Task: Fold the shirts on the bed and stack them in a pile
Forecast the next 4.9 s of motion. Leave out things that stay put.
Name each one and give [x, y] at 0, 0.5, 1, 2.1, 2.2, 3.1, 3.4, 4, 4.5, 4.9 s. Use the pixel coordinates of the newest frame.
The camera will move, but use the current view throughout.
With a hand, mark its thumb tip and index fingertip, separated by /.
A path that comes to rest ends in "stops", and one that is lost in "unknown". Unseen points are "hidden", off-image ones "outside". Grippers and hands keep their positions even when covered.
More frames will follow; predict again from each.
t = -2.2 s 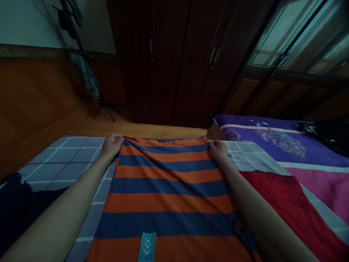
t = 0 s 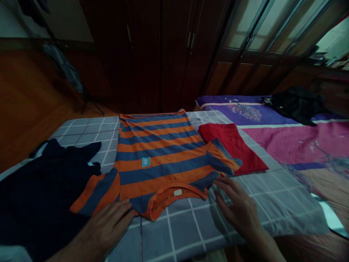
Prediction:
orange and blue striped T-shirt: [161, 156] [162, 158] [160, 163] [164, 164] [164, 164] [167, 163] [167, 164] [166, 163] [162, 161] [163, 159]
left hand: [117, 218]/[134, 213] [95, 202]/[106, 209] [84, 218]/[101, 189] [75, 192]/[74, 190] [80, 192]/[81, 189] [118, 192]/[128, 176] [119, 195]/[116, 175] [118, 194]/[128, 176] [134, 204]/[138, 178] [184, 219]/[194, 191]
right hand: [219, 190]/[215, 181] [219, 191]/[215, 198] [225, 175]/[226, 162] [141, 220]/[141, 227] [134, 227]/[133, 227] [106, 258]/[106, 241] [104, 258]/[105, 235] [112, 257]/[113, 248] [221, 172]/[219, 164] [234, 170]/[233, 173]

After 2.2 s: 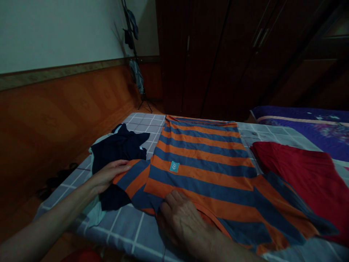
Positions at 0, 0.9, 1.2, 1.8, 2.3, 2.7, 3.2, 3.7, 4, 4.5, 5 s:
orange and blue striped T-shirt: [201, 172] [204, 173] [204, 173] [203, 171] [199, 169] [200, 166] [204, 164] [202, 163] [199, 163] stops
left hand: [134, 167]/[134, 165] [158, 179]/[168, 169] [157, 183]/[158, 165] [155, 181]/[166, 170] [166, 197]/[174, 175] [219, 245]/[238, 220] outside [234, 179]/[228, 168] [240, 177]/[239, 168] [246, 180]/[251, 178] [265, 211]/[264, 186]
right hand: [164, 218]/[163, 217] [139, 229]/[141, 215] [138, 227]/[142, 210] [144, 231]/[145, 225] [293, 217]/[289, 204] [320, 227]/[312, 231] [326, 235]/[317, 231] [266, 233]/[259, 213] [288, 247]/[280, 240] [303, 258]/[299, 245] [275, 258]/[277, 234]

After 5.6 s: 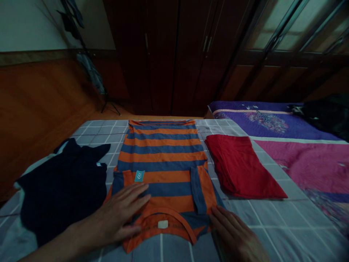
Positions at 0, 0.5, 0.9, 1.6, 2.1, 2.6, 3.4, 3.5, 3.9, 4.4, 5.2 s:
orange and blue striped T-shirt: [164, 169] [161, 170] [160, 172] [160, 184] [160, 188] [160, 193] [160, 186] [160, 185] [159, 205] [161, 201] [160, 206]
left hand: [136, 225]/[152, 198] [105, 236]/[131, 219] [112, 216]/[126, 215] unknown
right hand: [225, 232]/[209, 218] [214, 217]/[205, 216] [212, 206]/[208, 213] [231, 228]/[223, 233] unknown

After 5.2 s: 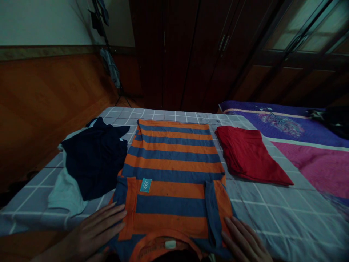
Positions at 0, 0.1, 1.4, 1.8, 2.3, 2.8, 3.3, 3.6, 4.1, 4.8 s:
orange and blue striped T-shirt: [173, 176] [174, 176] [174, 144] [174, 144] [175, 143] [172, 142] stops
left hand: [106, 241]/[126, 227] [106, 242]/[125, 224] [150, 119]/[149, 120] [147, 118]/[145, 117] [144, 117]/[146, 112] [161, 135]/[162, 125] [162, 136]/[162, 126] [162, 137]/[162, 126] [162, 134]/[162, 125] [148, 156]/[151, 141]
right hand: [236, 252]/[222, 236] [236, 252]/[221, 235] [198, 123]/[200, 126] [202, 122]/[203, 125] [201, 122]/[205, 121] [182, 135]/[186, 127] [173, 129]/[176, 123] [189, 128]/[195, 120] [191, 141]/[197, 133] [198, 142]/[204, 135]

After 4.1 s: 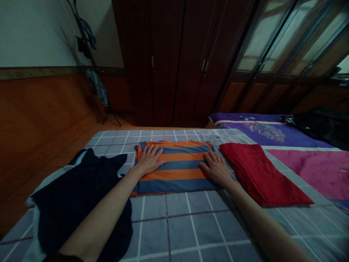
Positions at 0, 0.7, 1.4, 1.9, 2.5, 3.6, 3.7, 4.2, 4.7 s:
orange and blue striped T-shirt: [177, 166] [177, 166] [179, 166] [177, 166] [158, 163] stops
left hand: [166, 162]/[163, 150] [154, 194]/[155, 173] [145, 170]/[146, 159] [140, 164]/[140, 156] [132, 158]/[134, 156] [147, 174]/[151, 160] [150, 180]/[153, 163] [156, 185]/[157, 166] [156, 189]/[157, 169]
right hand: [199, 165]/[202, 155] [205, 165]/[210, 155] [218, 166]/[224, 171] [214, 163]/[211, 160] [135, 170]/[132, 163] [179, 184]/[171, 181] [181, 186]/[175, 184] [165, 185]/[162, 170] [160, 153]/[165, 143]

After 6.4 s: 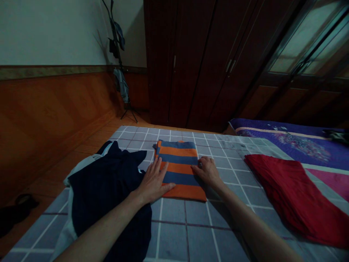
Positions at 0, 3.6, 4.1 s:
orange and blue striped T-shirt: [179, 169] hidden [264, 167]
left hand: [173, 182]/[166, 162] [152, 166]/[152, 154] [115, 159]/[114, 157]

